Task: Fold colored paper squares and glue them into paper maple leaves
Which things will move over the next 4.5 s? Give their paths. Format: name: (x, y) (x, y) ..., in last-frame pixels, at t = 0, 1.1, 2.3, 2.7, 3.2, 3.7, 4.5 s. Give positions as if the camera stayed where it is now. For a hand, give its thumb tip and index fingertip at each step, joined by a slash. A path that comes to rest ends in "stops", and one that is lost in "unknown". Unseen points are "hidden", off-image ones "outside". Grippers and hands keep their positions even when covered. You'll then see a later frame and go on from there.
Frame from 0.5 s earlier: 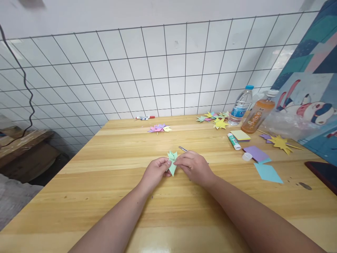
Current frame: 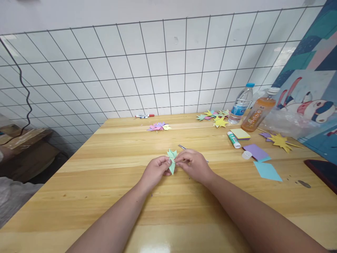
right hand: (179, 162)/(176, 162) (177, 163)/(176, 162) (177, 165)/(173, 166) (179, 164)/(175, 165) (176, 163)/(176, 154) (174, 162)/(176, 161) (175, 161)/(175, 160)

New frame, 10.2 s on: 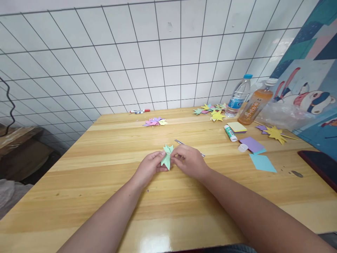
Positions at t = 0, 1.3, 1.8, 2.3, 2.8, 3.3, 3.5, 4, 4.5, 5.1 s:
folded light green paper piece: (166, 161) (168, 160) (168, 159) (167, 158) (169, 159) (168, 158) (168, 163) (176, 160) (170, 155) (170, 157)
left hand: (167, 152)/(170, 157) (174, 162)/(173, 158) (174, 161)/(173, 158) (172, 159)/(169, 153) (172, 159)/(171, 162) (168, 154)/(169, 158) (169, 155)/(169, 158) (173, 163)/(171, 169) (171, 160)/(169, 163) (172, 163)/(169, 164)
right hand: (175, 158)/(172, 158) (174, 158)/(170, 159) (172, 158)/(170, 156) (174, 155)/(171, 152) (172, 159)/(172, 160) (169, 161)/(171, 162) (169, 163)/(171, 164) (176, 156)/(176, 159) (171, 159)/(173, 158) (172, 157)/(174, 158)

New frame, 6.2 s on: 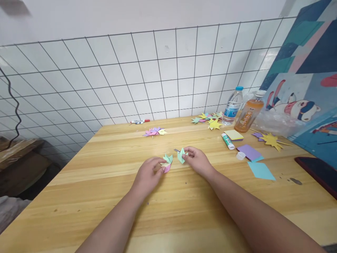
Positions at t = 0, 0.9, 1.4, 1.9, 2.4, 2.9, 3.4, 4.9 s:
folded light green paper piece: (181, 156) (191, 153) stops
partial pink, yellow and green paper leaf: (167, 164) (171, 173) (171, 175) stops
green and white glue stick: (228, 141) (228, 141) (227, 139) (221, 142) (201, 153) (180, 165) stops
left hand: (166, 167)/(167, 163) (171, 175)/(176, 172) (168, 176)/(174, 173) (167, 177)/(174, 177) (175, 183)/(176, 183) (175, 183)/(177, 182) (176, 182)/(176, 184) (174, 182)/(174, 185)
right hand: (181, 156)/(181, 154) (207, 144)/(206, 134) (221, 145)/(221, 140) (219, 149)/(216, 143) (196, 146)/(200, 146) (174, 166)/(179, 164) stops

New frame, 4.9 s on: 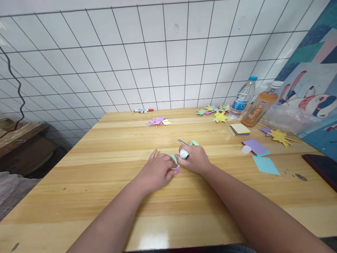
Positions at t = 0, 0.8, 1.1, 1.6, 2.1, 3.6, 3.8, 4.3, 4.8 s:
folded light green paper piece: (194, 143) (194, 143) (194, 143) hidden hidden (183, 158) stops
green and white glue stick: (183, 155) (184, 153) (184, 151) (194, 133) (208, 130) stops
left hand: (178, 170)/(177, 174) (175, 171)/(177, 173) (176, 173)/(177, 173) (176, 173)/(178, 172) (176, 171)/(177, 171) (176, 170)/(178, 168) (176, 170)/(178, 167) (176, 171)/(178, 167) (176, 171)/(181, 167)
right hand: (177, 155)/(181, 154) (176, 154)/(181, 153) (176, 153)/(182, 151) (197, 135)/(199, 135) (207, 131)/(206, 128) (185, 153)/(183, 154) stops

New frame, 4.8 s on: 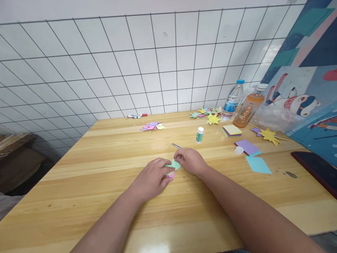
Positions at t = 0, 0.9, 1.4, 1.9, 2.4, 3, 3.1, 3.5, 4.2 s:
folded light green paper piece: (176, 164) (175, 163) (174, 165) (176, 163) (176, 165) (175, 167) (175, 167) (171, 163) (166, 157)
partial pink, yellow and green paper leaf: (171, 172) (171, 174) (171, 174) (170, 171) (165, 173) (165, 173) (165, 173) (162, 165) (157, 159)
left hand: (171, 177)/(176, 173) (170, 177)/(175, 175) (170, 178)/(174, 177) (165, 176)/(174, 172) (160, 160)/(163, 159) (156, 154)/(158, 153) (156, 153)/(157, 154) (158, 155)/(159, 151) (157, 155)/(157, 153)
right hand: (179, 159)/(176, 160) (173, 163)/(175, 156) (171, 160)/(176, 156) (179, 153)/(175, 152) (178, 159)/(177, 160) (180, 160)/(176, 161) (180, 161)/(177, 162) (179, 156)/(177, 158) (179, 152)/(178, 151)

